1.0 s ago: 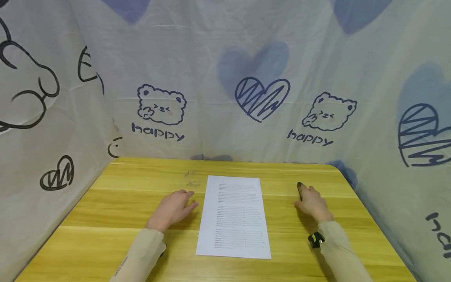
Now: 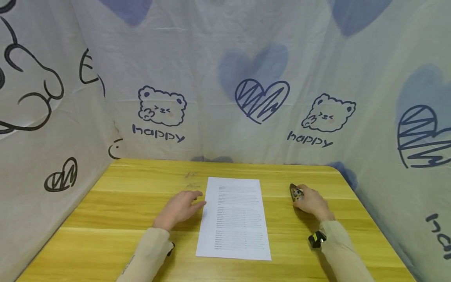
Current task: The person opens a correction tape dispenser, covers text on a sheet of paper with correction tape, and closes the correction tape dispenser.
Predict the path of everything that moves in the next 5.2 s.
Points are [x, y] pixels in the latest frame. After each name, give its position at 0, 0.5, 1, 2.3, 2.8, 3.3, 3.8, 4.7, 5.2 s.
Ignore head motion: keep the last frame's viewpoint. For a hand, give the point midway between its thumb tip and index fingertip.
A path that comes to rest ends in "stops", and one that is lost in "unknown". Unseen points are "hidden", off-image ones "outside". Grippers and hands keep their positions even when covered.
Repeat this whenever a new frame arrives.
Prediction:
black and yellow correction tape dispenser: [297, 193] [274, 194] [259, 196] [238, 200] [238, 201] [237, 204] [237, 203] [240, 202] [242, 200]
small black dispenser cap: [292, 186] [267, 185] [250, 190] [224, 197] [224, 197] [223, 202] [222, 201] [210, 195] [200, 194]
left hand: [204, 196] [205, 193] [212, 193] [228, 195] [227, 194] [225, 199] [224, 196] [216, 193] [206, 192]
right hand: [290, 191] [271, 192] [256, 195] [231, 194] [230, 194] [229, 198] [230, 196] [233, 195] [236, 193]

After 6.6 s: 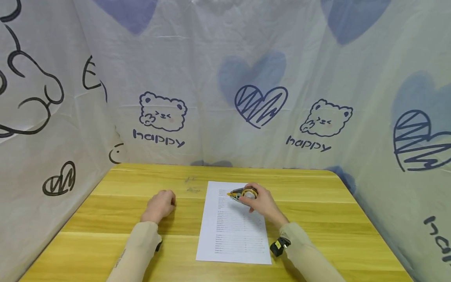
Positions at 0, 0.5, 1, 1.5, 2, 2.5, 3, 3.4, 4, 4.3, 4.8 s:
black and yellow correction tape dispenser: [244, 194] [245, 194] [244, 195] [242, 188] [243, 184] [240, 185] [239, 185] [236, 185] [234, 182] stops
left hand: [176, 203] [176, 201] [178, 197] [201, 200] [217, 198] [221, 205] stops
right hand: [238, 191] [241, 191] [239, 194] [238, 191] [238, 186] [236, 186] [235, 188] [233, 187] stops

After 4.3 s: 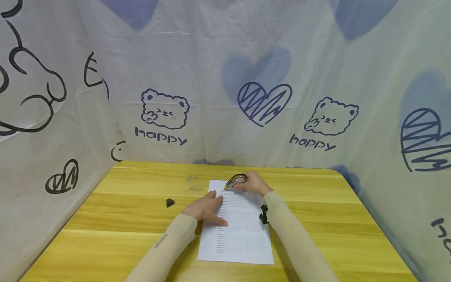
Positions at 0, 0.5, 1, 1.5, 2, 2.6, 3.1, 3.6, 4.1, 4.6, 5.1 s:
right hand: [233, 184] [235, 183] [235, 183] [235, 182] [236, 182] [238, 182] [241, 182] stops

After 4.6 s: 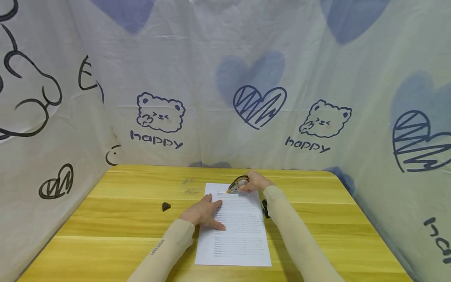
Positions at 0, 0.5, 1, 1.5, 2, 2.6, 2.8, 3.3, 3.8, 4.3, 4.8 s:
black and yellow correction tape dispenser: [238, 183] [239, 183] [241, 183] [242, 184] [244, 184] [245, 184] [245, 184] stops
right hand: [239, 186] [239, 185] [241, 185] [243, 185] [245, 185] [246, 184] stops

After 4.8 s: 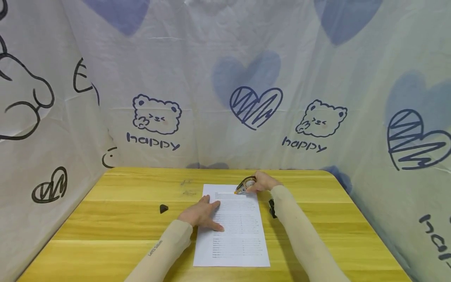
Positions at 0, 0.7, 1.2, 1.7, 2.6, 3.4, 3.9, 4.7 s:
black and yellow correction tape dispenser: [246, 185] [249, 185] [250, 185] [251, 185] [253, 185] [254, 186] stops

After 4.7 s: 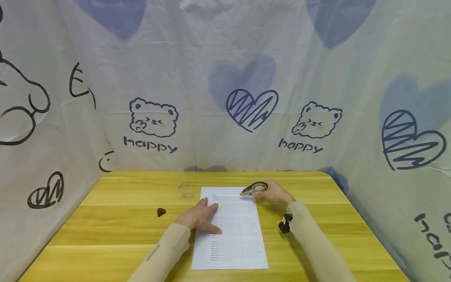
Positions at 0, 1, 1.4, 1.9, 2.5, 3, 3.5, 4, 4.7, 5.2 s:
black and yellow correction tape dispenser: [254, 189] [250, 193] [247, 194] [245, 197] [246, 198] [244, 198] [243, 198] [239, 199] [236, 203] [235, 204]
small black dispenser cap: [161, 211] [161, 211] [161, 211] hidden hidden [169, 205] [178, 201] [200, 199] [217, 200] [220, 200]
left hand: [219, 214] [213, 208] [197, 204] [178, 206] [169, 208] [173, 206] [187, 202] [208, 197] [222, 198] [223, 199]
right hand: [250, 192] [246, 195] [243, 193] [241, 196] [241, 197] [240, 196] [239, 197] [235, 197] [233, 200] [231, 201]

